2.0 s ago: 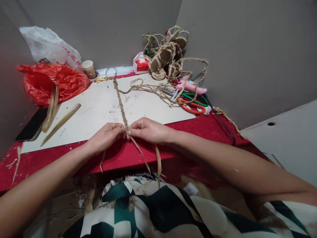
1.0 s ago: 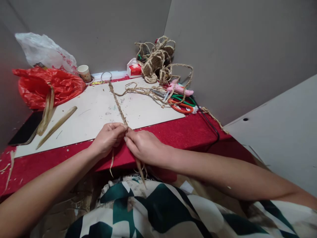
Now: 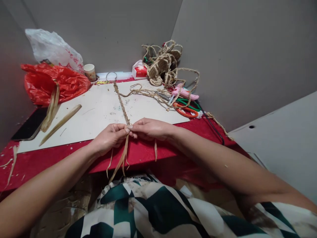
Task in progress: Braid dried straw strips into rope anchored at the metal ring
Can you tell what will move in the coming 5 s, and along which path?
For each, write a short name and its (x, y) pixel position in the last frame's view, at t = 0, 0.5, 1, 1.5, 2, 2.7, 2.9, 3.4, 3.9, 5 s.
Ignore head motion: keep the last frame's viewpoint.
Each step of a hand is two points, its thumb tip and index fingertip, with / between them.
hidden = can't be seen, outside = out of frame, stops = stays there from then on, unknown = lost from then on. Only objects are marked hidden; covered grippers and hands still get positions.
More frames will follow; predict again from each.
braided straw rope: (122, 107) (123, 108) (121, 109) (123, 108) (125, 107) (119, 109) (119, 114) (117, 119) (116, 109) (124, 106)
wide dried straw strip: (61, 124) (61, 124) (61, 124) (61, 124) (61, 124) (61, 124) (61, 124) (76, 119) (158, 156) (170, 174)
left hand: (132, 129)/(133, 137) (128, 132)/(125, 142) (124, 143)/(125, 141) (121, 126)/(124, 124) (134, 128)/(131, 136) (132, 131)/(130, 137) (131, 133)/(134, 135) (129, 134)/(132, 137) (131, 130)/(129, 138) (135, 124)/(134, 128)
right hand: (125, 129)/(134, 137) (126, 131)/(131, 139) (125, 134)/(135, 136) (127, 132)/(129, 137) (131, 134)/(131, 139) (120, 99)/(118, 101) (85, 110)/(79, 105) (72, 101)/(74, 102) (138, 131)/(142, 126) (141, 143)/(141, 140)

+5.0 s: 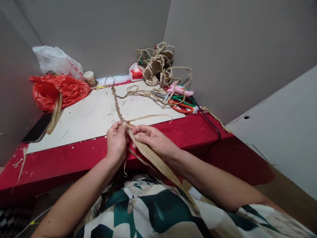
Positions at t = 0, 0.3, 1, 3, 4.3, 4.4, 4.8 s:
wide dried straw strip: (158, 165) (152, 177) (155, 175) hidden (89, 128) stops
right hand: (133, 138)/(134, 135) (129, 140)/(133, 144) (135, 138)/(135, 143) unknown

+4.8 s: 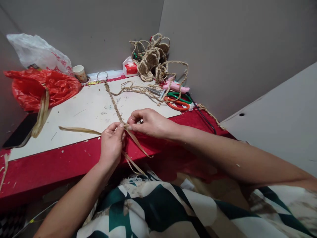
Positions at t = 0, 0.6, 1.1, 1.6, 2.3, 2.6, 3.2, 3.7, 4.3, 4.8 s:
braided straw rope: (114, 106) (116, 104) (119, 103) (120, 102) (112, 103) (112, 105) (113, 106) (112, 110) (112, 108) (114, 108)
left hand: (127, 123)/(124, 127) (128, 122)/(127, 126) (130, 124)/(127, 127) (132, 124)/(130, 129) (124, 127)/(124, 127) (124, 130)/(125, 131) (123, 137)/(125, 139) (123, 149)/(122, 146) (123, 130)/(122, 138) (125, 130)/(119, 138)
right hand: (130, 127)/(131, 128) (131, 125)/(132, 126) (132, 126)/(137, 130) (132, 129)/(133, 135) (120, 120)/(124, 126) (115, 128)/(127, 135) (120, 133)/(122, 140) (118, 135)/(123, 138) (118, 133)/(122, 139) (122, 134)/(123, 142)

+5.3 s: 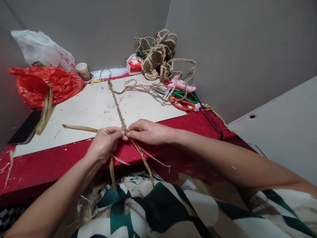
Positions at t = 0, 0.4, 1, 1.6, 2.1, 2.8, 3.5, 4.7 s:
braided straw rope: (117, 107) (117, 107) (116, 106) (106, 100) (109, 113) (114, 109) (114, 110) (111, 108)
wide dried straw strip: (82, 128) (82, 128) (82, 128) (80, 130) (103, 116) (137, 167) (129, 176) (124, 173)
right hand: (127, 135)/(129, 143) (130, 132)/(128, 140) (138, 131)/(136, 130) (69, 131)/(71, 125) (63, 98)/(65, 96) (131, 146)/(134, 150) (125, 150)/(129, 154) (125, 149)/(129, 156)

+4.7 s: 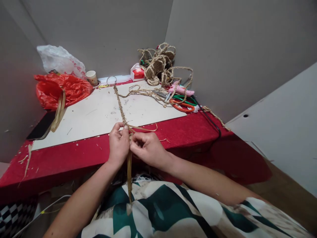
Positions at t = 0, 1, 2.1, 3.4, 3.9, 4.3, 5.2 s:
braided straw rope: (120, 106) (119, 106) (117, 105) (124, 104) (126, 104) (124, 104) (120, 105)
wide dried straw strip: (129, 168) (145, 132) (67, 141) stops
right hand: (132, 142)/(136, 148) (145, 144)/(147, 142) (128, 113)/(130, 117) (133, 123)/(135, 126) (136, 127)/(139, 133) (131, 132)/(131, 137) (122, 126)/(128, 135)

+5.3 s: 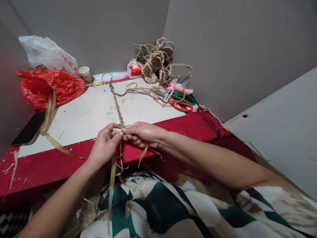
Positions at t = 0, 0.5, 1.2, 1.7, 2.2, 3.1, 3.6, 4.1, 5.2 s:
left hand: (126, 132)/(124, 130) (124, 141)/(124, 144) (132, 154)/(124, 130) (128, 134)/(126, 142) (131, 133)/(127, 142) (131, 136)/(127, 141) (126, 141)/(127, 148) (131, 164)/(131, 161) (131, 136)/(129, 145)
right hand: (121, 130)/(128, 138) (123, 135)/(123, 141) (124, 138)/(130, 141) (125, 138)/(127, 143) (133, 136)/(137, 142) (130, 133)/(131, 139) (127, 137)/(131, 145) (125, 142)/(126, 147) (131, 141)/(135, 146)

